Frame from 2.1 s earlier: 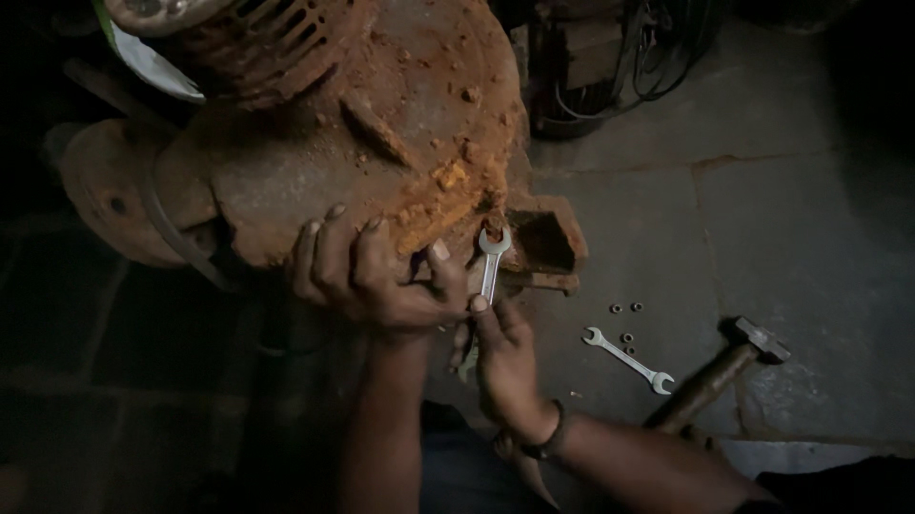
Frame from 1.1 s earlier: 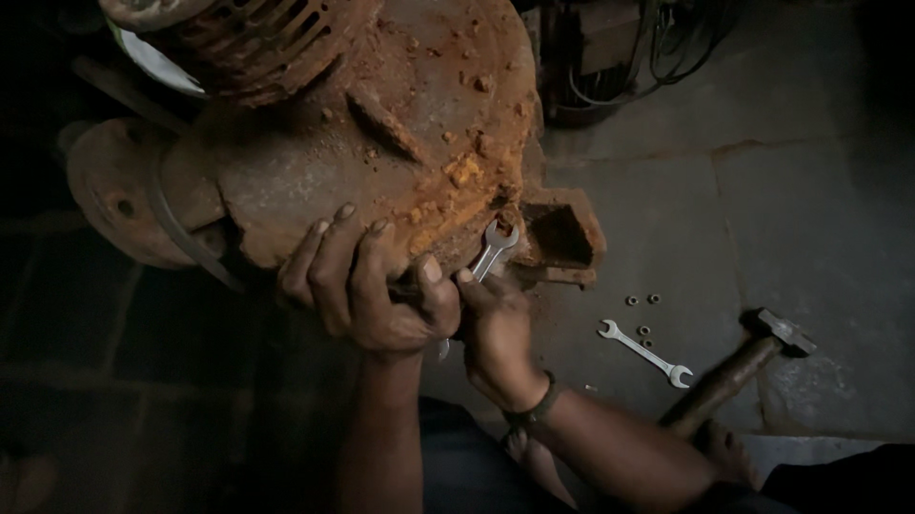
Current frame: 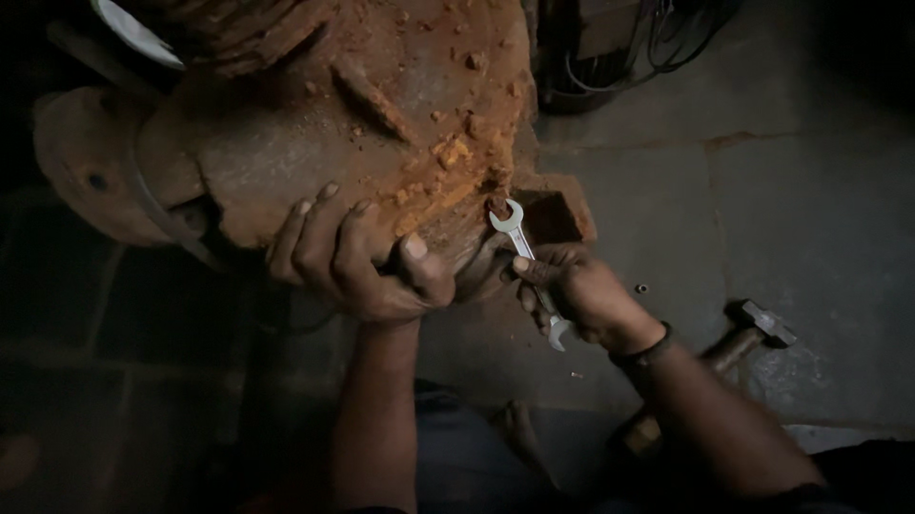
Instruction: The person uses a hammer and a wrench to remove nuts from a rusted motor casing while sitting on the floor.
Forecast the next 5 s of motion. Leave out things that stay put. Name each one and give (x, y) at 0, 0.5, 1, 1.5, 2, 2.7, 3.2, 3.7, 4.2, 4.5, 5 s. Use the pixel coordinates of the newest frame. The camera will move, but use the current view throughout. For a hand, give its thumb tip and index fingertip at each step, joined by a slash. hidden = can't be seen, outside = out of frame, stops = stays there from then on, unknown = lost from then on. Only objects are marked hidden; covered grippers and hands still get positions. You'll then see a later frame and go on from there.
large silver open-ended wrench: (532, 274) (617, 220) (609, 229) (563, 278) (561, 261) (581, 154) (557, 276) (541, 280) (529, 266) (525, 278) (528, 268)
rusty nut: (500, 210) (495, 198) (495, 198) (495, 198) (500, 203) (496, 203) (493, 203) (493, 203) (488, 195) stops
right hand: (521, 258)/(515, 279) (584, 213)/(609, 243) (616, 248)/(589, 261) (566, 281)/(559, 259) (563, 262)/(551, 231) (562, 154)/(572, 151) (564, 278)/(555, 288) (545, 273)/(537, 288) (531, 261)/(515, 263) (526, 278)/(510, 280) (526, 264)/(511, 270)

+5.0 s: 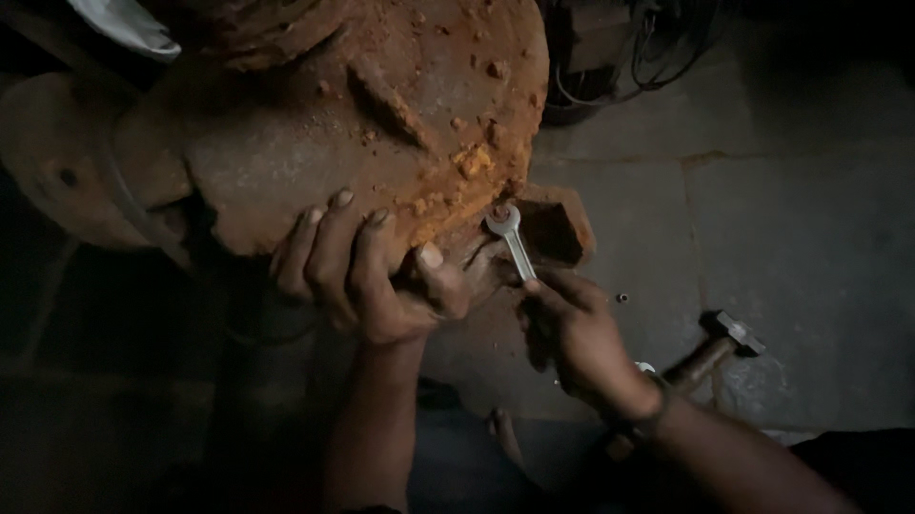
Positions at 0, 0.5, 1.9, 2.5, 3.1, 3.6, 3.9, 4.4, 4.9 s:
large silver open-ended wrench: (532, 284) (590, 194) (535, 300) (585, 200) (542, 312) (497, 305) (474, 303) (548, 281) (565, 173)
left hand: (423, 248)/(385, 213) (429, 254)/(385, 216) (430, 264)/(383, 210) (421, 260)/(374, 211) (424, 261)/(377, 213) (414, 264)/(366, 210) (410, 257)/(365, 208) (405, 251)/(365, 201) (413, 259)/(366, 211)
right hand: (531, 280)/(513, 286) (590, 186)/(597, 195) (534, 307)/(524, 320) (579, 204)/(592, 214) (543, 317)/(528, 328) (490, 315)/(477, 318) (462, 310)/(446, 309) (548, 273)/(532, 288) (580, 154)/(567, 159)

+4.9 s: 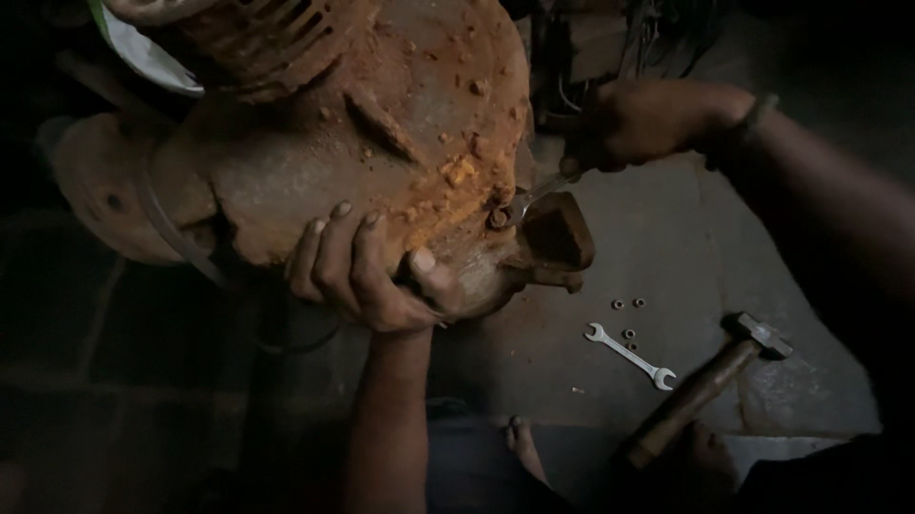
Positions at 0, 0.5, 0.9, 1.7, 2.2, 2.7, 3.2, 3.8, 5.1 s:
large silver open-ended wrench: (569, 174) (667, 140) (531, 308) (492, 297) (578, 238) (577, 276) (499, 307) (517, 287) (520, 234)
rusty nut: (497, 218) (499, 214) (499, 214) (499, 214) (498, 221) (502, 210) (502, 210) (503, 200) hidden
right hand: (583, 155)/(571, 161) (662, 145)/(655, 147) (534, 317)/(519, 319) (488, 296)/(469, 290) (570, 229)/(567, 243) (576, 270)/(564, 276) (498, 305)/(488, 311) (512, 277)/(504, 286) (529, 249)/(526, 224)

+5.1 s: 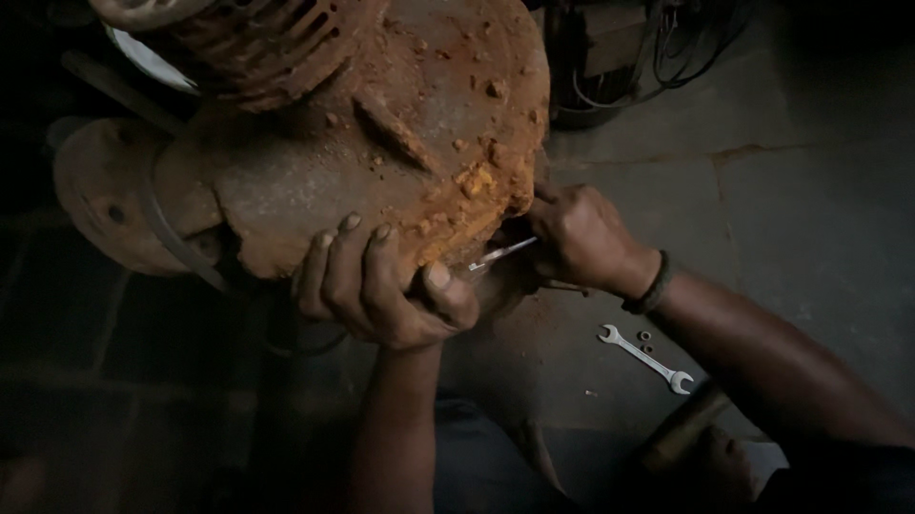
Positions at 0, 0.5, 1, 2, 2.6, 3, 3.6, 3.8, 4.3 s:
large silver open-ended wrench: (535, 240) (535, 241) (679, 158) (511, 315) (498, 328) (568, 290) (610, 213) (655, 248) (546, 330)
rusty nut: hidden hidden (504, 260) (505, 269) (504, 261) (504, 248) (499, 243) (499, 243) (529, 250)
left hand: (435, 267)/(389, 227) (434, 265)/(387, 225) (410, 284)/(370, 239) (381, 286)/(348, 233) (389, 272)/(355, 232) (393, 265)/(353, 227) (318, 167)/(286, 159) (362, 161)/(304, 115) (362, 161)/(231, 86)
right hand: (544, 255)/(541, 230) (543, 241)/(541, 228) (662, 170)/(657, 156) (508, 311)/(484, 321) (491, 312)/(471, 321) (574, 267)/(551, 270) (616, 198)/(578, 216) (646, 231)/(623, 228) (538, 322)/(525, 308)

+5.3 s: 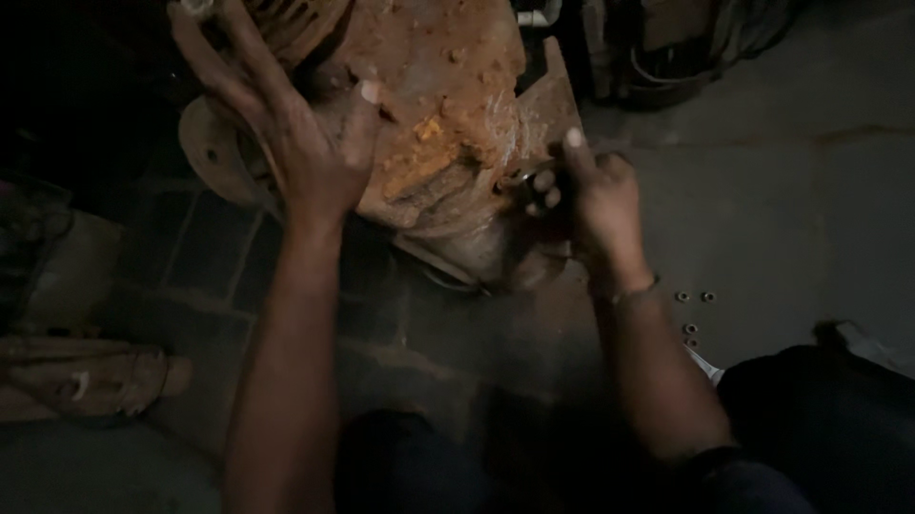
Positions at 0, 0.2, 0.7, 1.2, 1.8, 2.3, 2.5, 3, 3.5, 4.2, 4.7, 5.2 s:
large silver open-ended wrench: (572, 174) (582, 259) (506, 267) (525, 260) (556, 259) (491, 262) (523, 261) (564, 253) (506, 259) (696, 208) (708, 206) (705, 209)
left hand: (355, 108)/(232, 51) (352, 108)/(234, 57) (356, 109)/(237, 50) (355, 108)/(235, 47) (358, 102)/(237, 54) (358, 108)/(241, 49) (355, 104)/(239, 47) (351, 99)/(231, 46) (353, 103)/(229, 42) (494, 217)/(490, 159) (473, 200)/(497, 163) (475, 194)/(485, 172)
right hand: (579, 125)/(556, 160) (570, 231)/(559, 222) (489, 252)/(489, 238) (508, 244)/(505, 216) (551, 242)/(535, 240) (471, 257)/(483, 232) (503, 227)/(502, 220) (561, 222)/(540, 222) (494, 224)/(488, 216) (713, 150)/(652, 164) (723, 146)/(667, 160) (714, 149)/(657, 163)

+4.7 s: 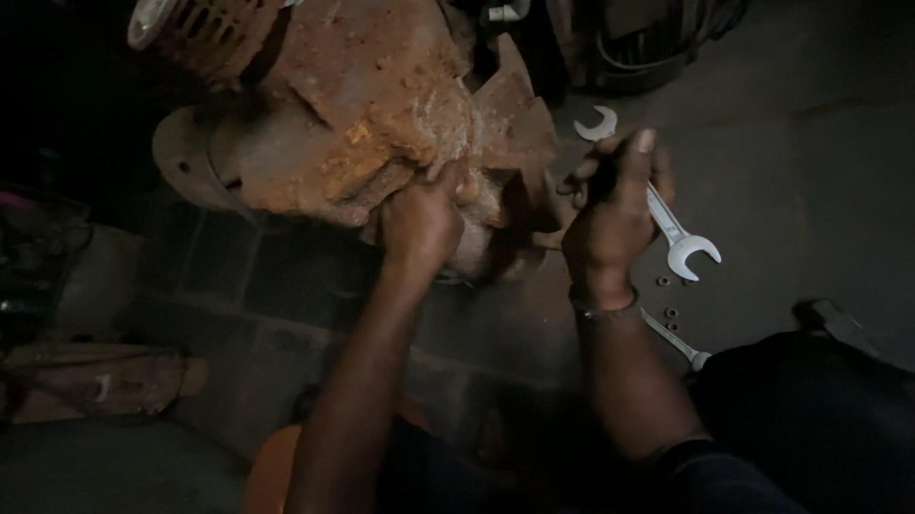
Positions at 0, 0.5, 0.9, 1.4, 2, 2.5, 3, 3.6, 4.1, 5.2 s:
large silver open-ended wrench: (648, 194) (644, 197) (641, 198) (636, 198) (624, 201) (627, 200) (628, 202) (624, 203) (613, 212) (616, 209)
left hand: (440, 199)/(461, 161) (443, 193)/(452, 171) (444, 197)/(457, 167) (448, 199)/(463, 161) (452, 187)/(456, 167) (448, 199)/(458, 164) (446, 195)/(471, 163) (458, 191)/(455, 170) (428, 199)/(437, 218) (457, 178)/(443, 202)
right hand: (654, 134)/(607, 151) (644, 138)/(597, 154) (639, 139)/(594, 158) (628, 143)/(586, 158) (615, 147)/(578, 167) (621, 147)/(580, 165) (624, 147)/(583, 166) (622, 150)/(586, 165) (609, 168)/(584, 167) (606, 168)/(603, 154)

